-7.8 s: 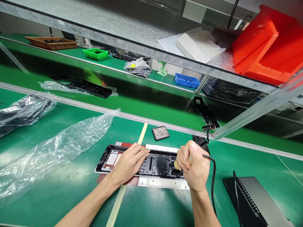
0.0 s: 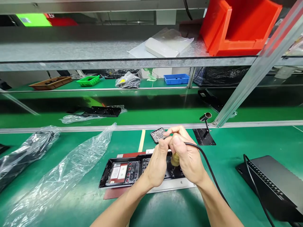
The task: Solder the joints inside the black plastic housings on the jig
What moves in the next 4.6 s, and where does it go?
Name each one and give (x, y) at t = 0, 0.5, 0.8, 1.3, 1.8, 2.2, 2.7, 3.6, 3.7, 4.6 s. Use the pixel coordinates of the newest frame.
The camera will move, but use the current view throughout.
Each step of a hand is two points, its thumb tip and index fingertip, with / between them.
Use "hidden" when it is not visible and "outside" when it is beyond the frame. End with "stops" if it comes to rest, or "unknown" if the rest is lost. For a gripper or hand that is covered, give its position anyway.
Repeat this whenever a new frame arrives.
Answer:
yellow-handled corded soldering iron: (176, 156) (174, 152) (177, 151) (177, 148) (176, 148) (177, 148) stops
left hand: (160, 140)/(179, 148) (161, 131)/(181, 136) (167, 130)/(185, 145) (166, 132)/(179, 144) (167, 132)/(178, 146) (167, 134)/(180, 146) (167, 134)/(177, 149) stops
right hand: (174, 137)/(173, 156) (171, 139)/(171, 156) (173, 138)/(168, 151) (172, 134)/(167, 149) (173, 135)/(170, 151) (173, 136)/(173, 152) (173, 136)/(170, 150) (172, 135)/(170, 149) (172, 135)/(172, 150) (172, 136)/(174, 150)

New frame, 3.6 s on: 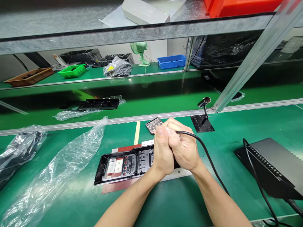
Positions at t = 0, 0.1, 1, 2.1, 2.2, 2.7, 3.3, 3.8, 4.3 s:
yellow-handled corded soldering iron: (170, 141) (170, 141) (170, 139) (170, 139) (170, 139) (170, 139) (171, 146) (168, 149) (162, 149)
right hand: (164, 128)/(163, 143) (164, 127)/(165, 144) (164, 128)/(167, 144) (165, 127)/(167, 143) (165, 128)/(167, 143) (164, 130)/(163, 143) (168, 127)/(158, 136) (175, 126)/(174, 144) (172, 128)/(167, 146)

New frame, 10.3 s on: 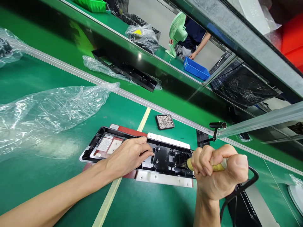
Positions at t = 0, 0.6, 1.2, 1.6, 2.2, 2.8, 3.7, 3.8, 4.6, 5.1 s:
yellow-handled corded soldering iron: (205, 165) (205, 166) (206, 168) (206, 166) (212, 158) (204, 152) (201, 146) (200, 147) (200, 147) (208, 150)
right hand: (238, 153)/(217, 167) (239, 152)/(218, 167) (244, 157)/(222, 173) (237, 156)/(221, 173) (245, 144)/(228, 160) (234, 136)/(219, 150) (230, 128)/(214, 143) (233, 128)/(215, 143) (232, 128)/(214, 144) (231, 130)/(215, 147)

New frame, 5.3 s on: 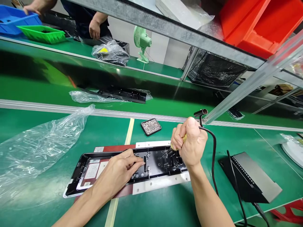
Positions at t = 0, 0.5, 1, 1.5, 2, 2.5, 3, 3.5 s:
right hand: (191, 119)/(185, 138) (191, 119)/(186, 139) (190, 119)/(185, 139) (188, 119)/(184, 138) (188, 118)/(184, 137) (187, 119)/(184, 139) (193, 119)/(180, 120) (186, 122)/(178, 136)

